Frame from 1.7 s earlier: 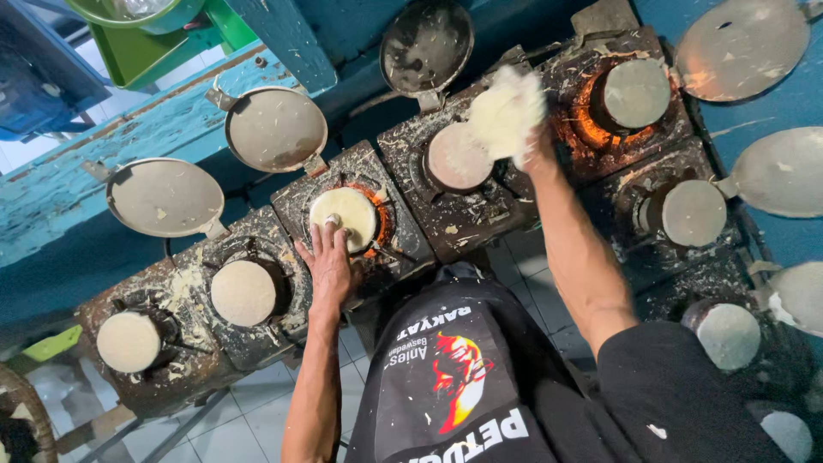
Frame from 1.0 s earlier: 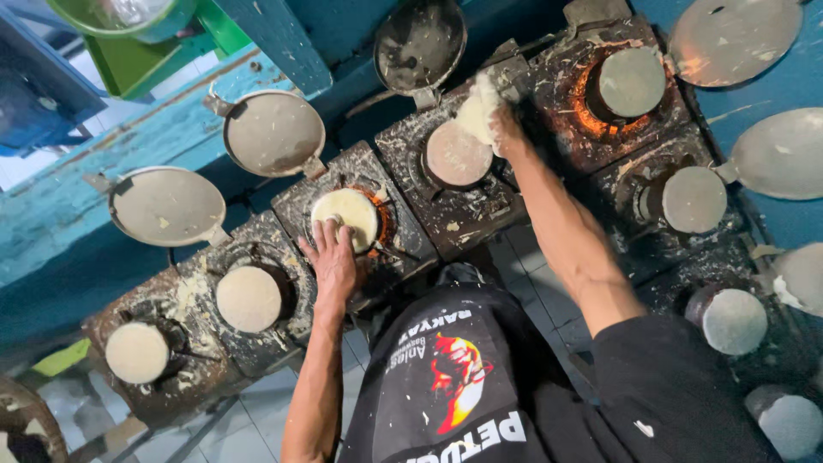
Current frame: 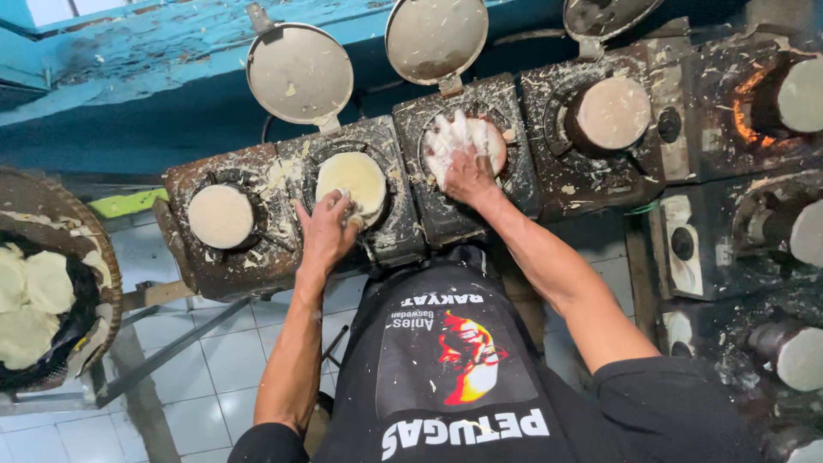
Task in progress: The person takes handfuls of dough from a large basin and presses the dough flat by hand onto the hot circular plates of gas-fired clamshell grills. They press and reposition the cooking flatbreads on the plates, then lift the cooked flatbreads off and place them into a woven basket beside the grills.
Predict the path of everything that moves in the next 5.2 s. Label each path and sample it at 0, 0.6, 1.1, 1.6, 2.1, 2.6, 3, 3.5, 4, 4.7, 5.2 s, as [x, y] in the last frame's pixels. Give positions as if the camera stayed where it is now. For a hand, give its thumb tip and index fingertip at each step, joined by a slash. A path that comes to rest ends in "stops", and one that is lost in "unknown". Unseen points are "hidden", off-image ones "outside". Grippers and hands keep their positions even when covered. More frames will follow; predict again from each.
handful of sticky white dough: [460, 141] [466, 145] [472, 140] [485, 124] [530, 113] [540, 203] [514, 225] [445, 208] [385, 188] [384, 175] [365, 186]
stack of thin round flatbreads: [351, 185] [352, 190] [352, 190] [352, 190] [349, 192] [354, 193] [310, 223] [219, 213] [208, 213] stops
left hand: [357, 220]/[351, 198] [357, 232]/[360, 210] [348, 232]/[356, 207] [350, 221]/[350, 202] [330, 182]/[313, 153] [339, 195]/[330, 152] [301, 231]/[282, 193] [229, 220]/[187, 199] [239, 242]/[213, 226] [273, 243]/[246, 214] [275, 243]/[249, 215]
right hand: [431, 159]/[427, 130] [432, 164]/[443, 130] [458, 144]/[458, 111] [469, 139]/[473, 91] [578, 77]/[533, 76] [578, 171]/[535, 168] [553, 203]/[515, 196] [479, 190]/[451, 170] [374, 190]/[370, 180] [370, 197]/[374, 174] [348, 188]/[348, 164]

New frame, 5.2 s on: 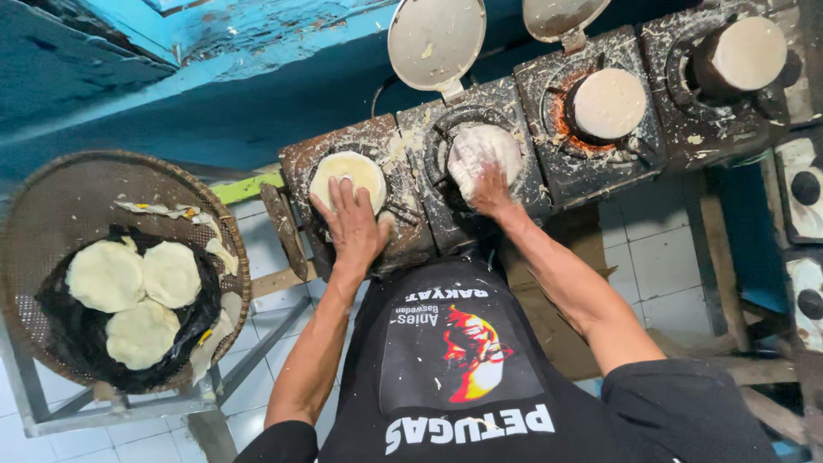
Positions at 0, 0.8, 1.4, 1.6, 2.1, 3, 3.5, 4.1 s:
handful of sticky white dough: [481, 153] [491, 144] [524, 164] [504, 181] [513, 194] [379, 223] [411, 239] [356, 172]
stack of thin round flatbreads: [347, 183] [347, 183] [347, 183] [337, 183] [274, 206] [147, 326] stops
left hand: [385, 220]/[361, 193] [364, 206]/[348, 196] [379, 201]/[343, 187] [366, 202]/[341, 189] [242, 229]/[255, 207] [162, 338]/[115, 344] [211, 305]/[170, 304] [300, 212]/[337, 207]
right hand: [464, 156]/[461, 132] [490, 140]/[474, 127] [532, 144]/[503, 146] [533, 134]/[493, 153] [539, 158]/[500, 166] [404, 194]/[371, 195] [451, 223]/[419, 208] [333, 186]/[336, 160]

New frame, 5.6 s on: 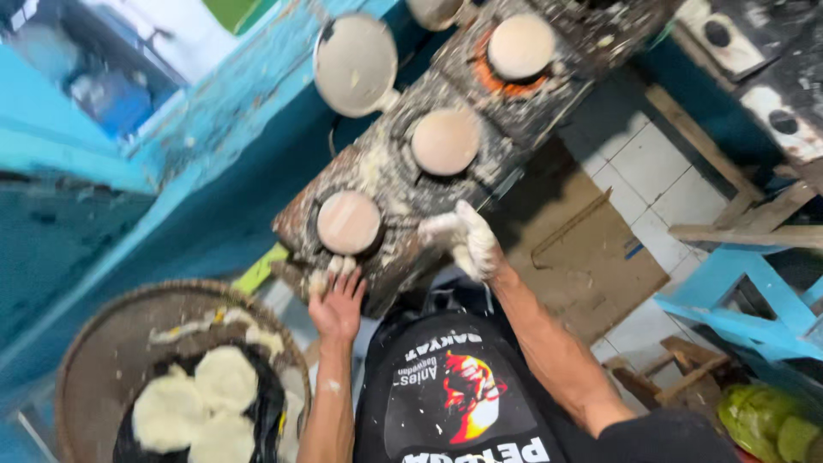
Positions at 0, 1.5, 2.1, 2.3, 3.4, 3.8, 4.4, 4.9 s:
handful of sticky white dough: [463, 234] outside outside outside outside outside outside outside
left hand: [316, 282]/[334, 269] [782, 183]/[789, 182] outside outside outside outside outside outside
right hand: [468, 203]/[435, 226] outside outside outside outside outside outside outside

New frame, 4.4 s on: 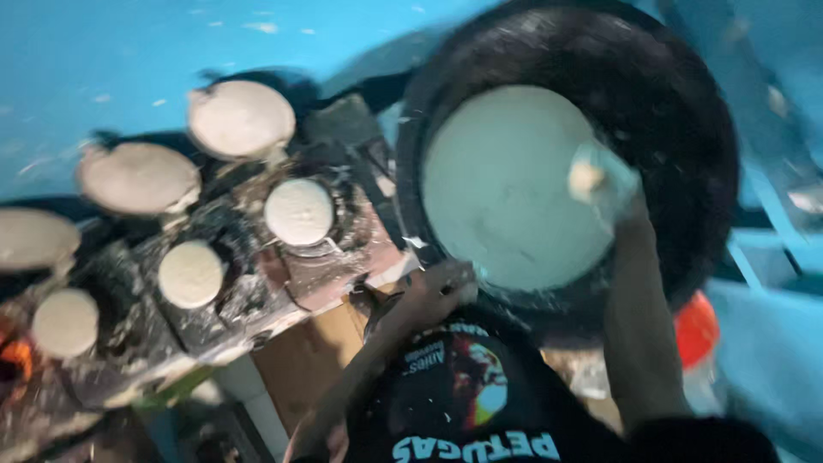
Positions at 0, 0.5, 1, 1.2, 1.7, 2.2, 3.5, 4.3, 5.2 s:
handful of sticky white dough: [595, 177] [574, 209] [568, 231] [558, 242] [530, 204] [324, 207] [301, 207] [342, 192] [276, 275]
thin round flatbread, gathered into a stack: [298, 211] [298, 211] [294, 210] [300, 209] [194, 263] [195, 270] [192, 266] [192, 266] [46, 280]
left hand: [462, 288]/[468, 269] [250, 189]/[246, 183] [275, 190]/[243, 170] [306, 194]/[278, 168] [184, 271]/[151, 254] [192, 286]/[161, 275] [224, 260]/[210, 257] [219, 309]/[216, 277] [70, 294]/[65, 277]
right hand: [620, 154]/[606, 153] [595, 210]/[571, 190] [592, 221]/[564, 221] [598, 226]/[569, 221] [551, 189]/[521, 177] [319, 208]/[308, 205] [288, 211]/[288, 208] [350, 156]/[342, 166] [276, 263]/[266, 263]

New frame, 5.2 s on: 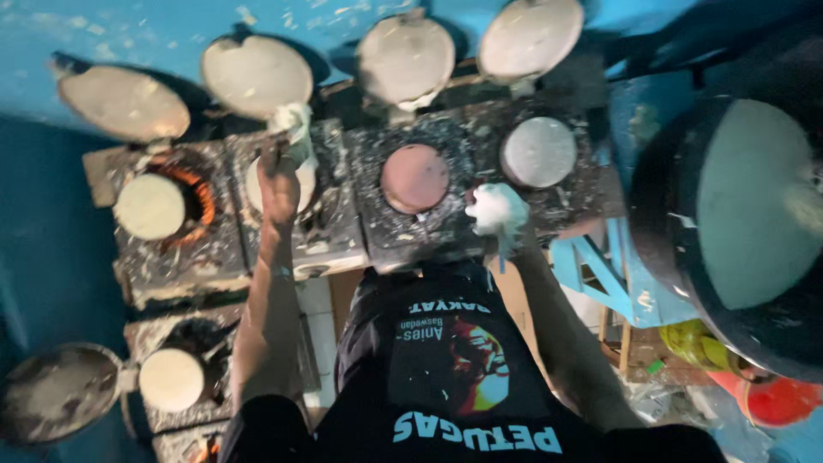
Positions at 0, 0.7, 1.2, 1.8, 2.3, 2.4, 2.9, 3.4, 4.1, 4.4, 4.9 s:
handful of sticky white dough: [495, 210] [435, 166] [452, 158] [426, 163] [406, 181] [422, 177] [468, 129] [490, 156] [449, 209] [399, 196] [276, 164]
thin round flatbread, gathered into a stack: [291, 135] [277, 178] [277, 178] [277, 178] [277, 178] [277, 178] [277, 178] [277, 178] [255, 168] [119, 245] [152, 380]
left hand: [297, 158]/[298, 139] [293, 220]/[295, 184] [314, 215]/[294, 181] [326, 208]/[294, 172] [305, 171]/[282, 165] [304, 171]/[279, 167] [292, 172]/[278, 171] [288, 228]/[283, 193] [237, 177]/[240, 160] [102, 265]/[100, 245] [182, 384]/[158, 372]
right hand: [504, 198]/[487, 194] [416, 185]/[421, 167] [426, 188]/[434, 171] [407, 191]/[412, 168] [402, 200]/[401, 171] [410, 189]/[412, 160] [480, 124]/[460, 108] [506, 144]/[474, 140] [456, 184]/[419, 193] [404, 163]/[377, 176] [248, 190]/[265, 170]

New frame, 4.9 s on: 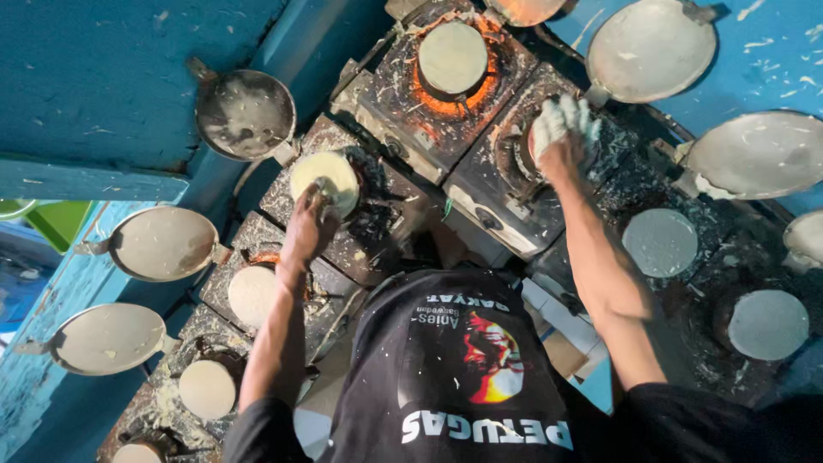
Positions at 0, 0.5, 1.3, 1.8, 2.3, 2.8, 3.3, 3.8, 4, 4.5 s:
handful of sticky white dough: [562, 126] [563, 149] [570, 137] [627, 181] [654, 228] [604, 184] [458, 70] [485, 47] [453, 50] [455, 52]
thin round flatbread: [453, 57] [453, 57] [453, 57] [453, 57] [460, 56] [347, 58] [323, 197] [326, 190] stops
left hand: [335, 207]/[331, 182] [341, 231]/[339, 209] [333, 218]/[314, 189] [412, 134]/[415, 106] [465, 80]/[469, 66] [322, 81]/[320, 74] [335, 235]/[328, 216] [360, 235]/[347, 213] [370, 222]/[349, 201] [350, 223]/[336, 203]
right hand: [521, 122]/[544, 120] [528, 160]/[548, 155] [549, 139]/[563, 135] [644, 161]/[618, 156] [706, 203]/[669, 191] [632, 165]/[599, 157] [451, 73]/[431, 57] [467, 73]/[469, 38] [429, 76]/[423, 27] [437, 62]/[439, 25]

